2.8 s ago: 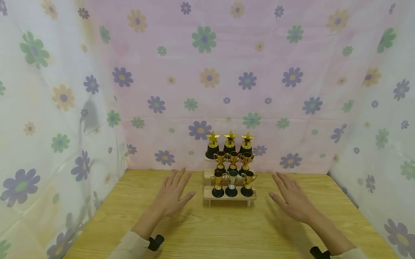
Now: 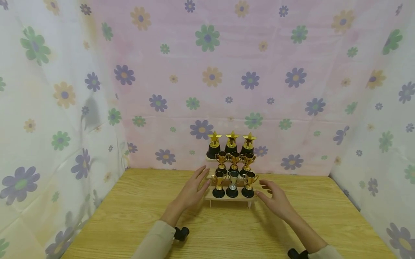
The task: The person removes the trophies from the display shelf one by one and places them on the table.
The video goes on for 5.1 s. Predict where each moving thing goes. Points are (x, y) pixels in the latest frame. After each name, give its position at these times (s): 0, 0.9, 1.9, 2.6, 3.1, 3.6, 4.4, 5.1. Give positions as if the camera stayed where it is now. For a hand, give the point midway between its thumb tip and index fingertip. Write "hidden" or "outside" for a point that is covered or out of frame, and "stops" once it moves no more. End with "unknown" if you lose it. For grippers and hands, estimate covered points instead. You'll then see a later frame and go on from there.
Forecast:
gold cup trophy: (249, 185) (249, 185) (249, 185) (249, 184) (250, 185) (254, 184) (264, 185) (272, 186)
right hand: (253, 186) (251, 186) (244, 188) (243, 187) (244, 188) (247, 188) (257, 188) (265, 189)

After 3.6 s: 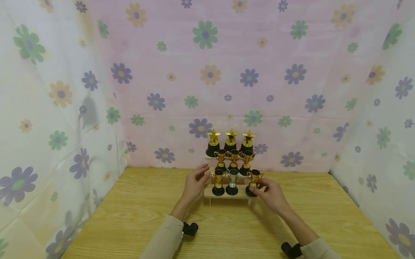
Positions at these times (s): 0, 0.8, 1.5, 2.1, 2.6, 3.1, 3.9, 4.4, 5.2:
gold cup trophy: (254, 183) (263, 183) (272, 184) (277, 186) (279, 187) (281, 191) (283, 194) stops
right hand: (247, 186) (257, 186) (265, 187) (270, 188) (272, 190) (274, 193) (275, 197) (276, 197) (283, 198)

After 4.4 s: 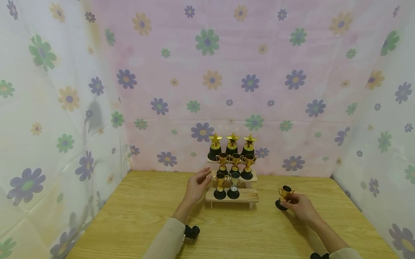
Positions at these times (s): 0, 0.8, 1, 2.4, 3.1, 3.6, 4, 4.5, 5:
right hand: (277, 201) (285, 202) (286, 203) (262, 198) (247, 192) (241, 190) (236, 190) (231, 191) (229, 192)

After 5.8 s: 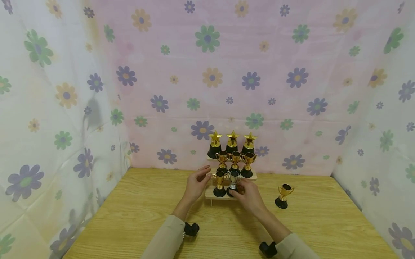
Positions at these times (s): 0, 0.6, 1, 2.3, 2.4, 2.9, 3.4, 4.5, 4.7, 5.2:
silver cup trophy: (233, 184) (235, 184) (237, 184) (249, 191) (252, 192) (263, 194) (271, 197) (275, 200) stops
right hand: (226, 191) (228, 191) (230, 191) (242, 197) (244, 198) (256, 200) (263, 203) (269, 208) stops

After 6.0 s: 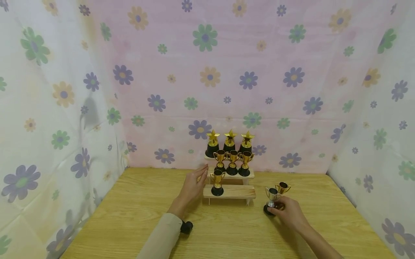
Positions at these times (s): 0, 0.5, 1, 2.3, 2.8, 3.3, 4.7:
right hand: (265, 207) (262, 210) (267, 210) (273, 202) (258, 195) (241, 192) (220, 189)

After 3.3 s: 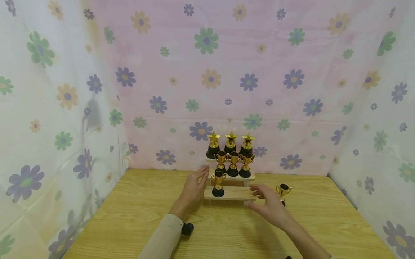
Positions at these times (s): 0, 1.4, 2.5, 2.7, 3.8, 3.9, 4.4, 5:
gold cup trophy: (219, 184) (219, 184) (218, 184) (218, 184) (220, 183) (220, 183) (226, 185) (235, 190)
right hand: (241, 193) (221, 190) (213, 188) (213, 188) (213, 186) (214, 186) (220, 189) (229, 194)

